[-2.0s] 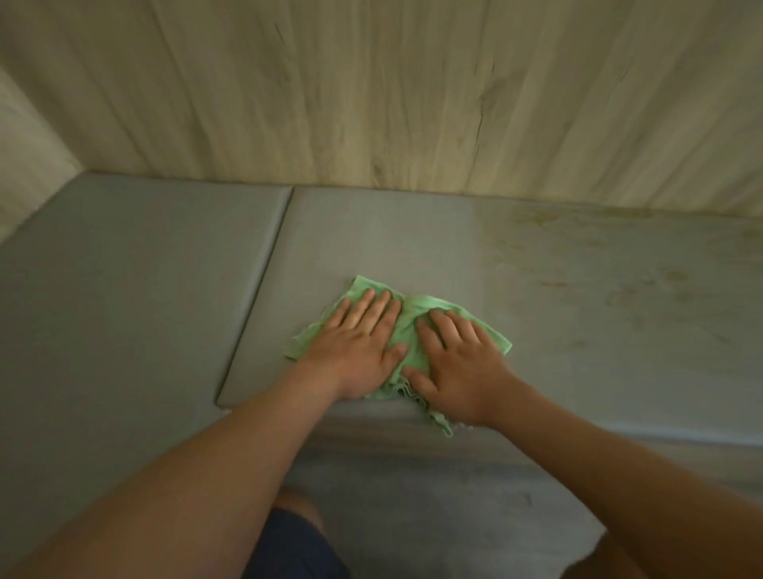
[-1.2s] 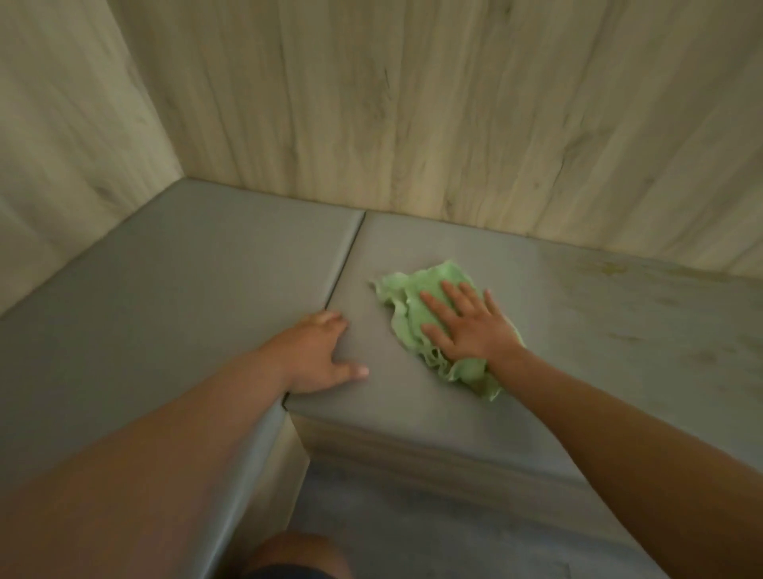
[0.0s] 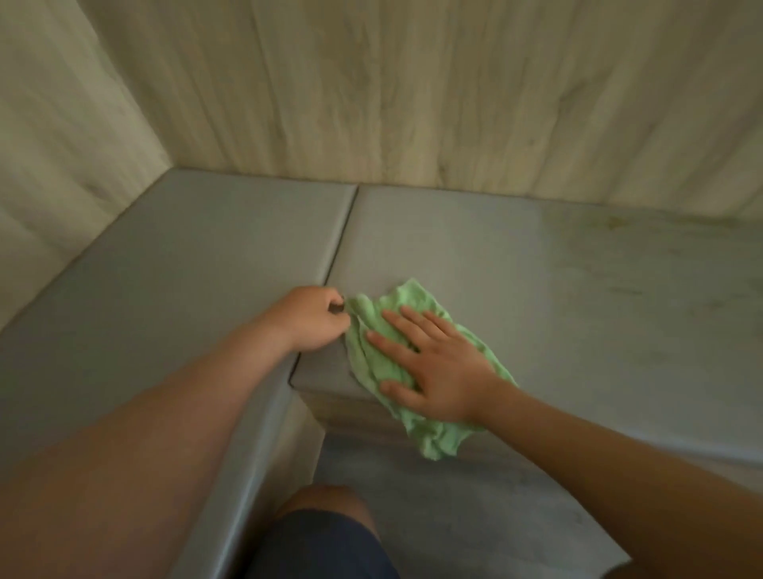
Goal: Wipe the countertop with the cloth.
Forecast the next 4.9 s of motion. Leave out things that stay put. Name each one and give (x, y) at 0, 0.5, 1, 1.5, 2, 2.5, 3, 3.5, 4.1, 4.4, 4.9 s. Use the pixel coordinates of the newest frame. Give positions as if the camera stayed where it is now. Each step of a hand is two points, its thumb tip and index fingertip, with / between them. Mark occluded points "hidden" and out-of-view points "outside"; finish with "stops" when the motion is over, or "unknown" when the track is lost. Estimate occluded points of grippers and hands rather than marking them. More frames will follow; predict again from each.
green cleaning cloth: (420, 362) (574, 358) (563, 278) (532, 231) (642, 240) (550, 312) (691, 371) (704, 346) (744, 249) (645, 248) (696, 249)
left hand: (350, 319)/(340, 307) (485, 297)/(471, 275) (496, 278)/(481, 251) (497, 276)/(482, 249) (495, 278)/(481, 250) (488, 290)/(477, 255) (571, 319)/(559, 291) (617, 285)/(599, 259) stops
right hand: (385, 383)/(372, 334) (529, 337)/(554, 301) (531, 260)/(553, 235) (509, 216)/(505, 198) (615, 218)/(646, 212) (512, 291)/(525, 258) (659, 352)/(650, 314) (672, 311)/(702, 289) (721, 218)/outside (634, 224)/(637, 216) (669, 220)/(704, 216)

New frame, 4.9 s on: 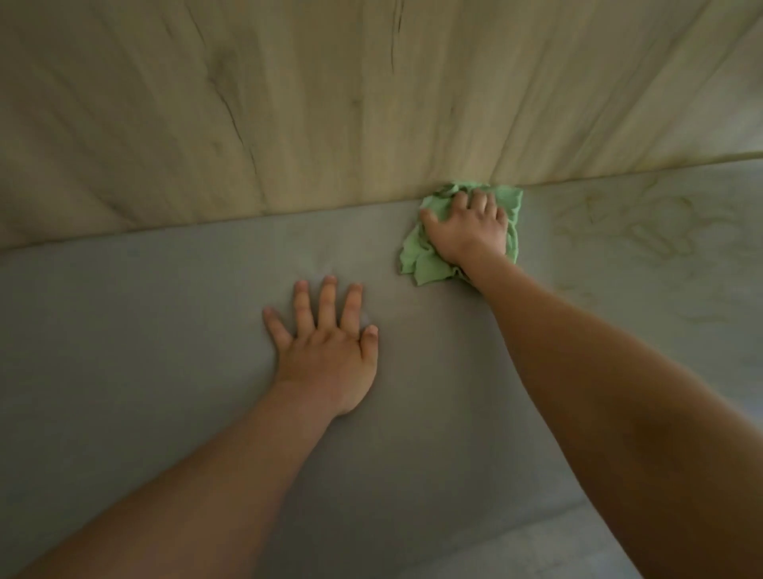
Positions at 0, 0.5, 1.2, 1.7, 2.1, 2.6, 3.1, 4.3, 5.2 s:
green cleaning cloth: (461, 234) (358, 355) (475, 468) (507, 460) (556, 432) (608, 415) (610, 412) (611, 216) (591, 214)
left hand: (368, 321)/(352, 280) (232, 336)/(213, 319) (371, 377)/(348, 331) (469, 403)/(456, 332) (536, 328)/(527, 327) (578, 496)/(560, 463) (516, 348)/(489, 328) (508, 322)/(489, 280) (508, 322)/(490, 280)
right hand: (425, 209)/(461, 194) (299, 350)/(311, 294) (426, 464)/(442, 383) (531, 418)/(529, 354) (652, 345)/(628, 324) (679, 461)/(665, 452) (556, 410)/(548, 351) (574, 195)/(599, 177) (560, 191)/(587, 176)

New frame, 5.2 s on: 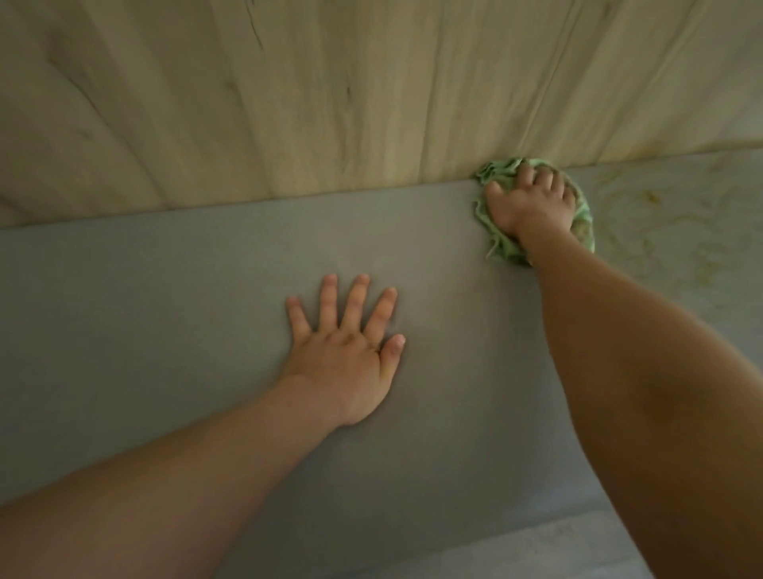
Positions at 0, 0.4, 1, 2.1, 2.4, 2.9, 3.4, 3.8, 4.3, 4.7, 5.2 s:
green cleaning cloth: (534, 210) (441, 250) (499, 285) (295, 412) (307, 418) (528, 453) outside (648, 270) (655, 241) (689, 187) (599, 200)
left hand: (400, 330)/(390, 282) (399, 329)/(389, 283) (399, 332)/(389, 287) (198, 367)/(204, 316) (209, 365)/(212, 316) (396, 347)/(377, 313) (574, 289)/(538, 258) (563, 290)/(528, 257) (573, 281)/(536, 251) (539, 255)/(508, 225) (545, 256)/(513, 226)
right hand: (495, 184)/(532, 168) (389, 243)/(391, 203) (444, 265)/(457, 230) (243, 395)/(265, 333) (247, 398)/(270, 336) (468, 465)/(449, 391) outside (602, 257)/(600, 217) (614, 222)/(627, 201) (669, 163)/(684, 152) (568, 178)/(570, 169)

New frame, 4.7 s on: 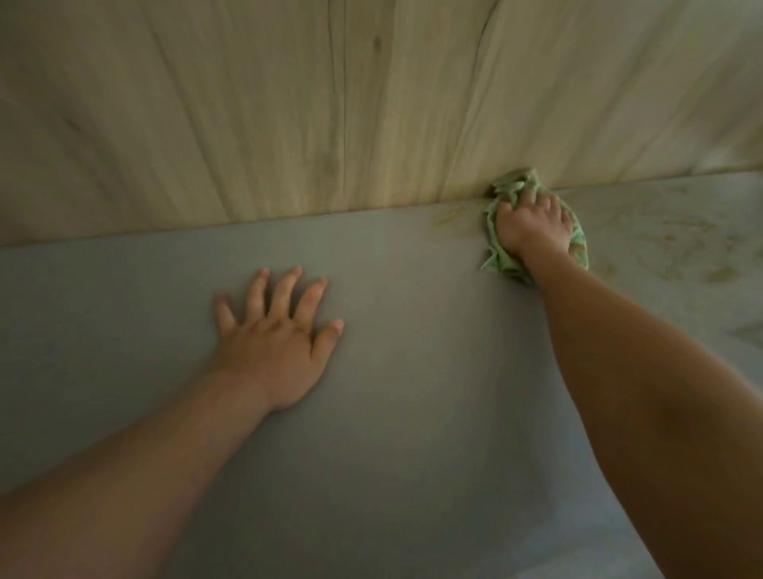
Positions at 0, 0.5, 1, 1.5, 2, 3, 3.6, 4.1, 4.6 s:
green cleaning cloth: (532, 227) (438, 241) (485, 230) (453, 236) (432, 313) (367, 304) outside (620, 445) (712, 319)
left hand: (335, 313)/(317, 274) (338, 315)/(322, 276) (338, 316)/(320, 274) (335, 316)/(319, 275) (322, 311)/(311, 278) (73, 399)/(65, 370) (120, 375)/(126, 361) (459, 356)/(447, 337) (522, 341)/(502, 300)
right hand: (507, 203)/(530, 190) (400, 218)/(411, 206) (463, 199)/(485, 192) (420, 216)/(430, 203) (389, 284)/(391, 274) (307, 288)/(326, 256) outside (578, 431)/(553, 379) (680, 280)/(685, 268)

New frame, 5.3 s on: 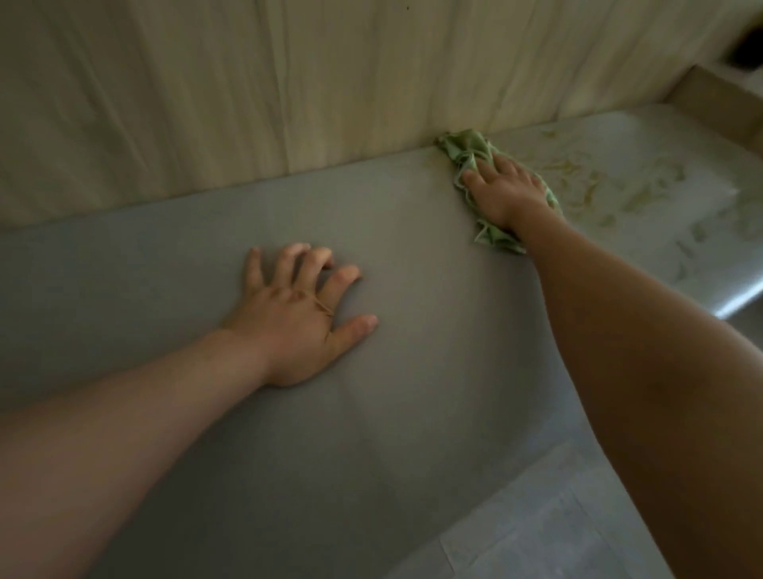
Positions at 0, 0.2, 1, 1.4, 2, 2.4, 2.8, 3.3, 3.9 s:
green cleaning cloth: (498, 189) (499, 165) (433, 184) (422, 189) (279, 414) (407, 334) (388, 452) (385, 415) (356, 417)
left hand: (372, 311)/(354, 270) (370, 310)/(354, 270) (368, 310)/(354, 269) (367, 313)/(354, 271) (109, 300)/(122, 299) (232, 342)/(242, 323) (338, 463)/(341, 455) (413, 518)/(410, 512) (367, 288)/(363, 330)
right hand: (465, 170)/(475, 155) (472, 140)/(489, 137) (400, 165)/(411, 156) (389, 167)/(395, 149) (203, 442)/(186, 388) (338, 325)/(356, 272) (417, 380)/(394, 376) (475, 431)/(444, 403) (437, 387)/(450, 339)

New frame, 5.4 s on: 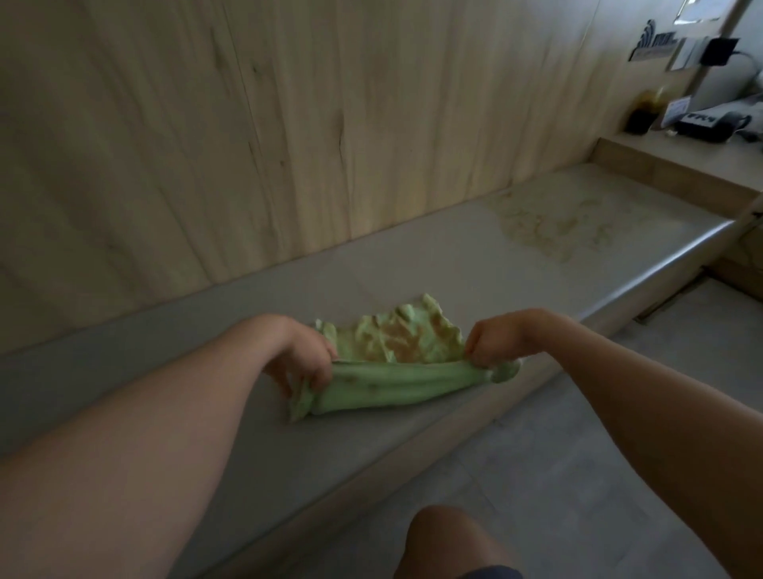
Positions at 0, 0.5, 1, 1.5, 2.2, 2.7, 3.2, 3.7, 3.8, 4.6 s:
green cleaning cloth: (393, 362) (372, 343) (360, 379) (468, 321) (567, 271) (575, 245) (539, 225) (522, 218) (522, 213) (474, 226)
left hand: (318, 391)/(331, 388) (322, 354)/(342, 350) (307, 328)/(309, 335) (368, 302)/(365, 302) (486, 257)/(471, 241) (487, 263)/(467, 243) (484, 265)/(464, 246) stops
right hand: (481, 364)/(485, 369) (405, 325)/(421, 319) (318, 373)/(353, 341) (449, 314)/(456, 285) (549, 255)/(594, 252) (555, 238)/(585, 227) (516, 226)/(530, 214) (503, 217)/(519, 196) (503, 213)/(529, 192) (462, 220)/(453, 209)

